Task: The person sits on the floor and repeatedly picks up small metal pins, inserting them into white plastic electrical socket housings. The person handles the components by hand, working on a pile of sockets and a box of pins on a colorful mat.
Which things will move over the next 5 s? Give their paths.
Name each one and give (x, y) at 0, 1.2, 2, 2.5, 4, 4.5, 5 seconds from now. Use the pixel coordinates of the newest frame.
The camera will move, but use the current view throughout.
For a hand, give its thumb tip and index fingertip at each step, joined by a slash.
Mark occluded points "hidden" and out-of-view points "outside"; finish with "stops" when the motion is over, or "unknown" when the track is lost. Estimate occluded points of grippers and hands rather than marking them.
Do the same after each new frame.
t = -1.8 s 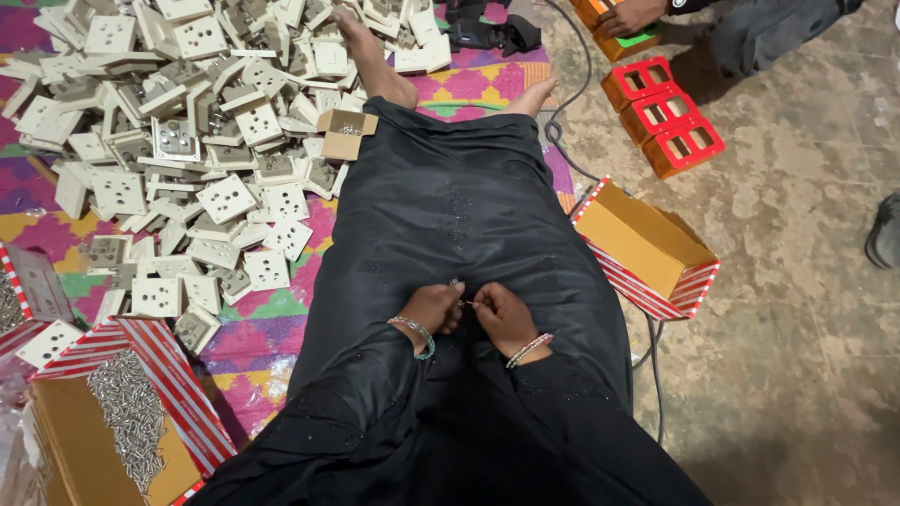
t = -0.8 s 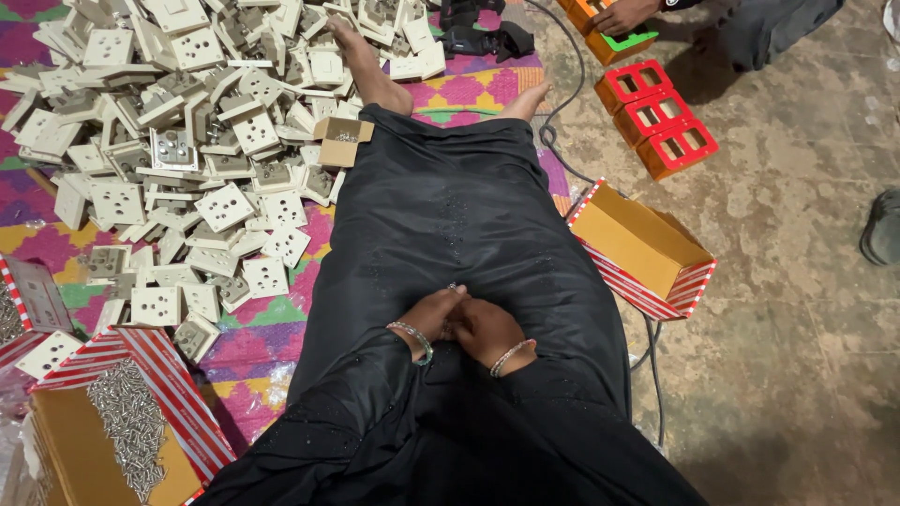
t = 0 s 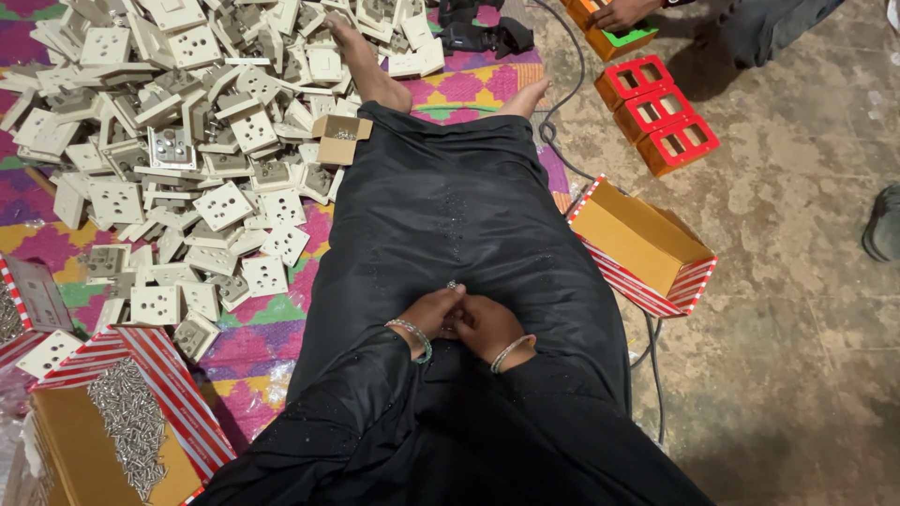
left hand: (460, 284)/(470, 303) (461, 296)/(464, 304) (459, 297)/(463, 302) (458, 291)/(462, 301) (457, 289)/(463, 304) (458, 290)/(460, 309) (443, 271)/(461, 283)
right hand: (457, 320)/(455, 310) (470, 297)/(468, 297) (467, 301)/(464, 298) (468, 302)/(467, 300) (473, 300)/(475, 300) (473, 307)/(475, 306) (471, 305)/(471, 298)

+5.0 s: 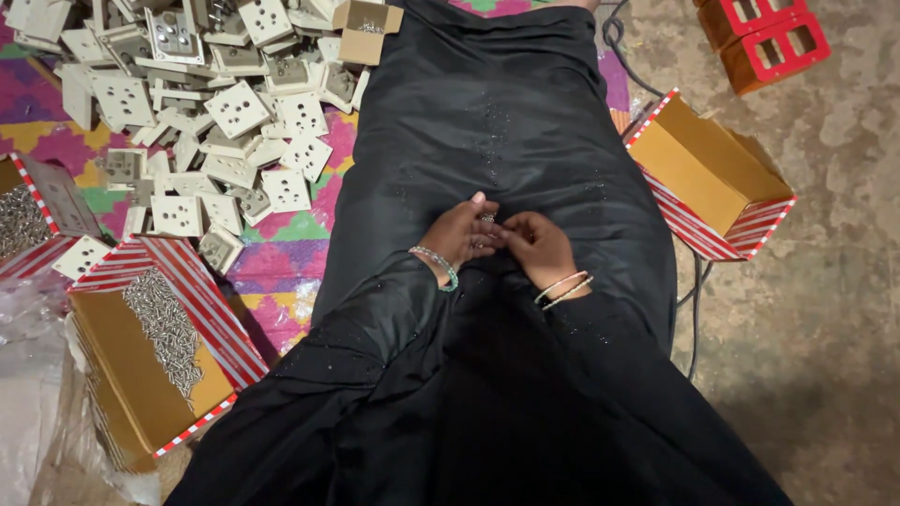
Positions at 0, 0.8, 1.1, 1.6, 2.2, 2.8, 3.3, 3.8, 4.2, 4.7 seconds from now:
left hand: (480, 194)/(498, 209) (490, 205)/(496, 211) (492, 228)/(492, 230) (490, 225)/(491, 232) (488, 220)/(492, 232) (489, 219)/(492, 228) (486, 215)/(492, 233) (485, 214)/(494, 232) (488, 215)/(493, 233) (474, 197)/(490, 210)

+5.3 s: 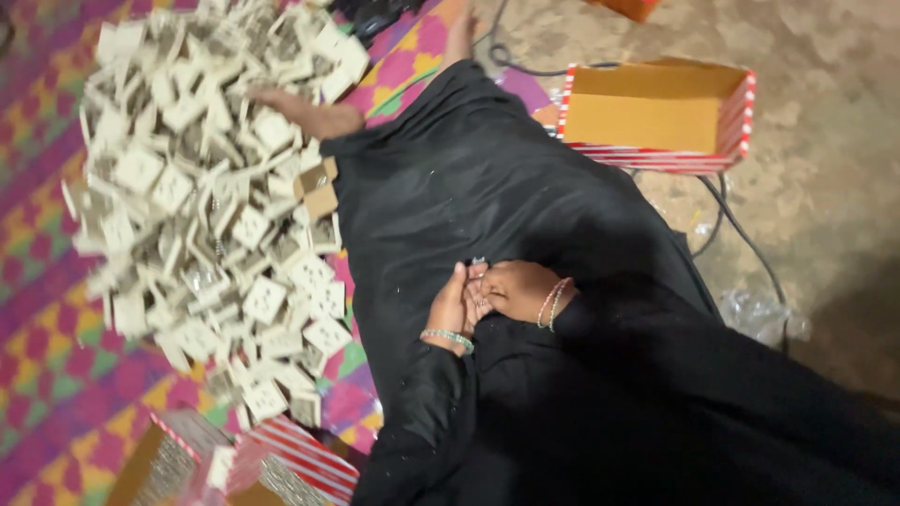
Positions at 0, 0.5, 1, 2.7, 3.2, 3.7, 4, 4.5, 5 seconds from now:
handful of small metal pins: (478, 299) (469, 289) (466, 272) hidden hidden hidden hidden hidden hidden
left hand: (458, 266)/(486, 269) (462, 257)/(478, 263) (447, 242)/(471, 244) outside/(246, 387) (456, 275)/(434, 230) (512, 295)/(514, 289) (504, 292)/(507, 289) (500, 288)/(499, 283) (493, 294)/(498, 287)
right hand: (486, 298)/(482, 293) (523, 255)/(519, 249) (550, 242)/(548, 249) unknown

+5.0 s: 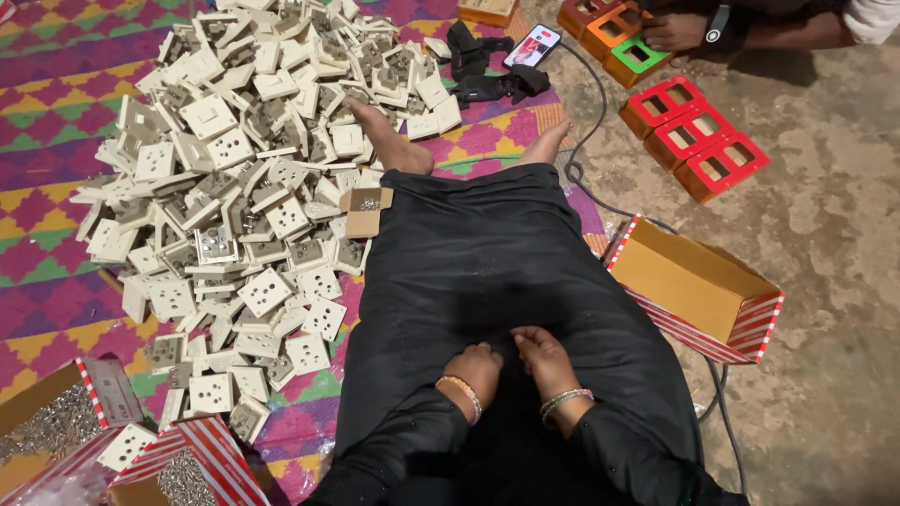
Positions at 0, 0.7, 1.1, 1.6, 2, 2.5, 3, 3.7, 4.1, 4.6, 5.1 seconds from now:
left hand: (486, 372)/(492, 366) (483, 365)/(486, 358) (485, 357)/(487, 357) (474, 335)/(477, 330) (479, 339)/(479, 336) (486, 373)/(488, 365) (495, 367)/(492, 357) (470, 370)/(470, 362) (479, 370)/(479, 360) (475, 372)/(475, 362) (489, 357)/(486, 354)

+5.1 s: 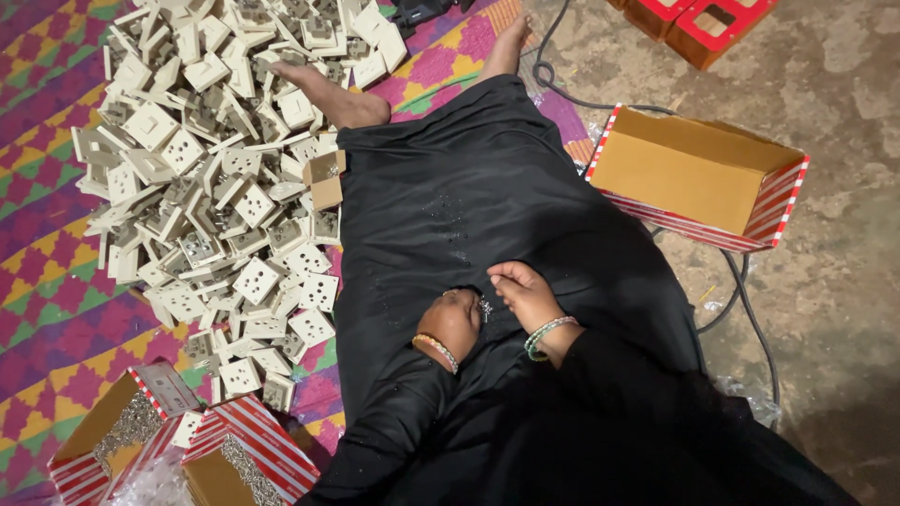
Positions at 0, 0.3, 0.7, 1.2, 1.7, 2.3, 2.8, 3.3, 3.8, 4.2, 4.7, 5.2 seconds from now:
left hand: (475, 304)/(473, 301) (470, 306)/(475, 299) (460, 295)/(460, 285) (450, 290)/(449, 282) (455, 291)/(454, 288) (471, 308)/(466, 299) (481, 294)/(478, 293) (486, 285)/(491, 290) (489, 287)/(492, 290) (488, 284)/(495, 288) stops
right hand: (495, 279)/(488, 275) (494, 278)/(488, 274) (495, 272)/(488, 268) (497, 266)/(492, 262) (501, 262)/(496, 258) (502, 266)/(497, 262) (494, 284)/(490, 274) (493, 289)/(488, 283) (498, 288)/(498, 285) stops

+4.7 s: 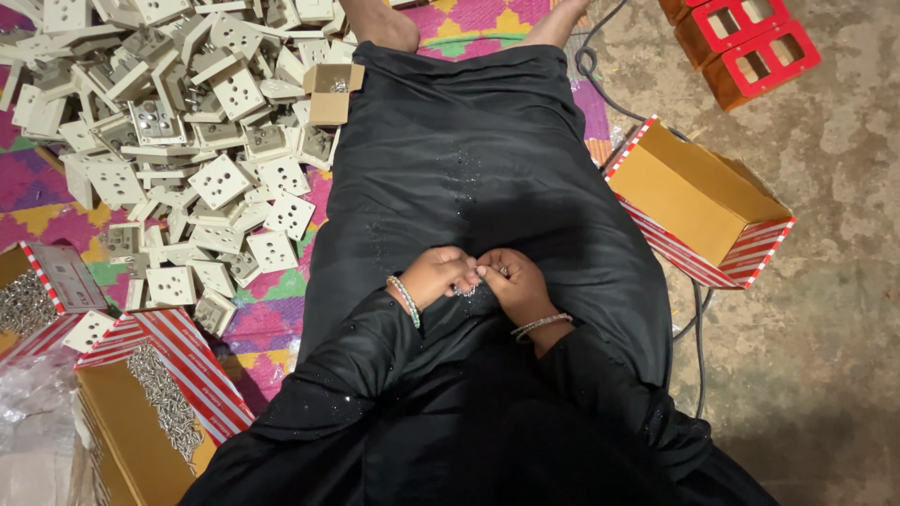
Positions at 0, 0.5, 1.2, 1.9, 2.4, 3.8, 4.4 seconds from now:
left hand: (469, 261)/(473, 269) (467, 257)/(472, 268) (469, 258)/(471, 274) (474, 297)/(480, 286) (472, 293)/(478, 282) (484, 264)/(489, 266) (487, 265)/(490, 269)
right hand: (482, 268)/(482, 267) (482, 270)/(485, 270) (484, 270)/(487, 269) (522, 259)/(519, 248) (511, 253)/(501, 247) (493, 271)/(494, 259) (494, 270)/(495, 265)

